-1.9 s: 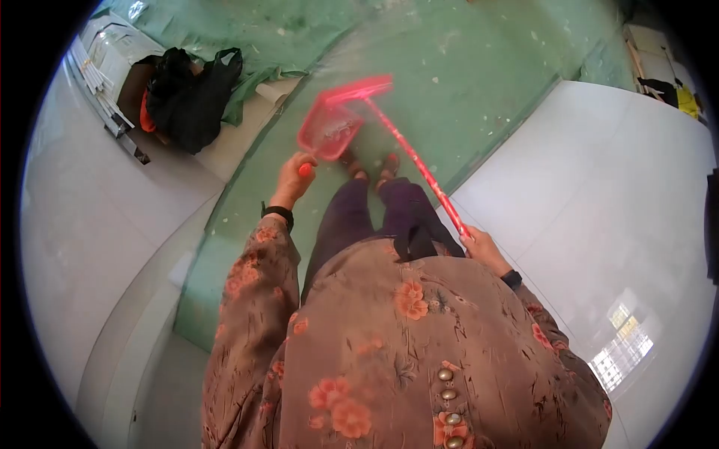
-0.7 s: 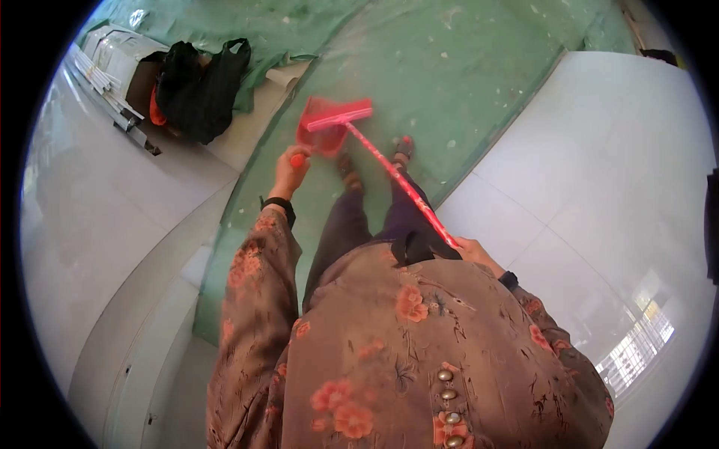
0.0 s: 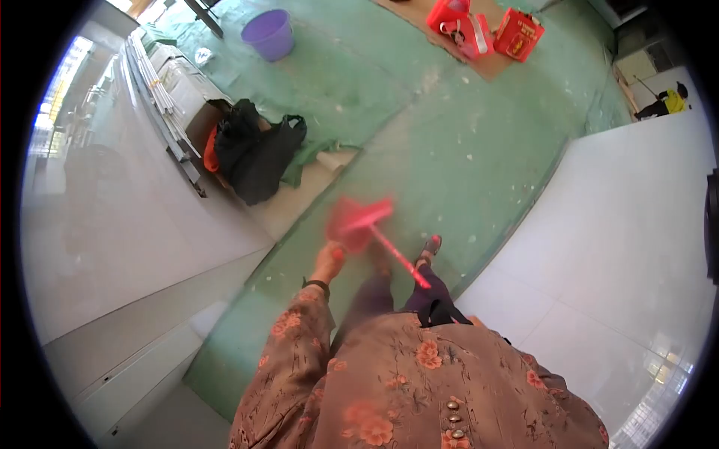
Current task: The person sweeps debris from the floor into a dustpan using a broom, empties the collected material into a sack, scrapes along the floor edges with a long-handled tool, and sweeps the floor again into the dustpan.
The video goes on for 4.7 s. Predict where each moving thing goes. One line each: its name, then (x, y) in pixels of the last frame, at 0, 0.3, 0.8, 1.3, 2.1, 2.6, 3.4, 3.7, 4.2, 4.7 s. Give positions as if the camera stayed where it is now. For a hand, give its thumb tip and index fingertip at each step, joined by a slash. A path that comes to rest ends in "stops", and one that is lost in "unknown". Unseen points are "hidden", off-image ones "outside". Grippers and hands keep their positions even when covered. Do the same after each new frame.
red broom: (392, 249) (398, 237) (440, 183) (415, 105) (291, 35) (308, 25) (321, 22) (316, 14) (338, 25) (347, 30)
red long-handled dustpan: (348, 228) (347, 229) (353, 206) (347, 142) (304, 73) (307, 54) (304, 45) (301, 46) (300, 49) (308, 50)
left hand: (341, 253)/(344, 249) (334, 249)/(337, 244) (323, 237)/(322, 231) (321, 191)/(319, 184) (297, 109)/(295, 104) (305, 81)/(303, 78) (301, 68)/(300, 63) (300, 64)/(299, 61) (300, 61)/(299, 60) (310, 63)/(309, 61)
right hand: (456, 319)/(453, 317) (464, 310)/(461, 301) (495, 257)/(493, 249) (494, 157)/(482, 147) (348, 31)/(346, 32) (366, 12)/(366, 16) (383, 5)/(378, 8) (371, 7)/(368, 9) outside/(403, 2) (413, 12)/(404, 12)

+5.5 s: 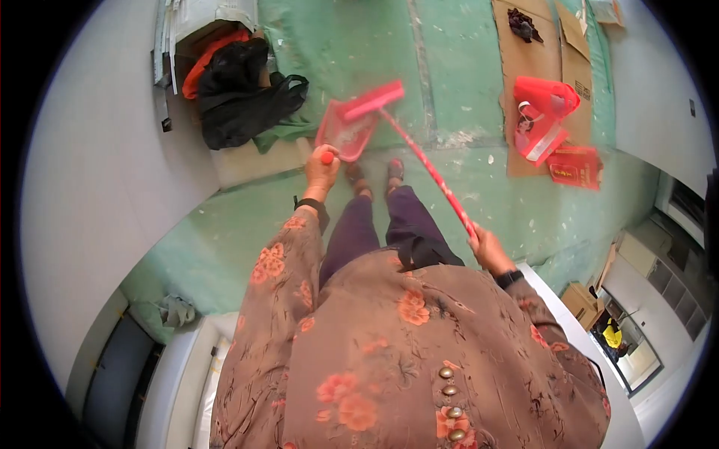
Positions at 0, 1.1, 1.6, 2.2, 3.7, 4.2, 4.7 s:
red broom: (415, 148) (446, 185) (412, 159) (447, 193) (520, 256) (535, 252) (521, 251)
red long-handled dustpan: (345, 131) (369, 160) (370, 193) (363, 200) (454, 175) (464, 137) (457, 130)
left hand: (335, 157)/(336, 152) (348, 177)/(348, 173) (345, 209)/(345, 204) (340, 219)/(341, 214) (425, 163)/(417, 148) (443, 128)/(436, 124) (447, 121)/(440, 114)
right hand: (471, 235)/(470, 220) (495, 262)/(494, 248) (463, 215)/(463, 206) (478, 268)/(478, 254) (493, 310)/(495, 299) (511, 305)/(509, 305) (491, 327)/(489, 331)

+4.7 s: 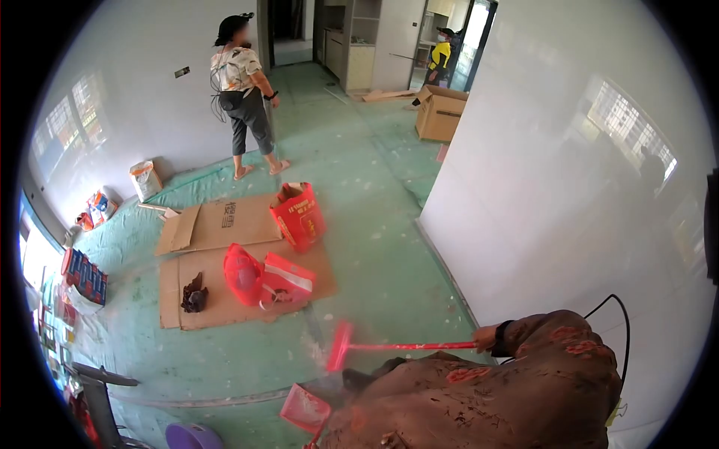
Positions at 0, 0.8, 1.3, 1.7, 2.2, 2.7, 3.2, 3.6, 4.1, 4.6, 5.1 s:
red broom: (388, 347) (381, 344) (386, 348) (379, 350) (370, 345) (378, 337) (369, 358) (370, 350) (353, 351) (396, 426) outside
red long-handled dustpan: (306, 410) (306, 409) (306, 411) (304, 413) (310, 401) (349, 410) (369, 428) (386, 440) (428, 447) (479, 446) outside
left hand: (301, 424)/(297, 425) (293, 427)/(290, 429) (295, 423)/(294, 425) (297, 436)/(297, 439) (309, 440)/(307, 440) outside outside outside outside (514, 431)/(513, 433) (537, 434)/(538, 434)
right hand: (476, 350)/(482, 345) (453, 346)/(456, 344) (448, 346)/(451, 344) (442, 349)/(449, 344) (441, 342)/(447, 336) (442, 322)/(443, 318) (434, 333)/(438, 328) (423, 313)/(425, 305) (396, 297)/(395, 290) (406, 357)/(401, 350) (433, 440)/(423, 435)

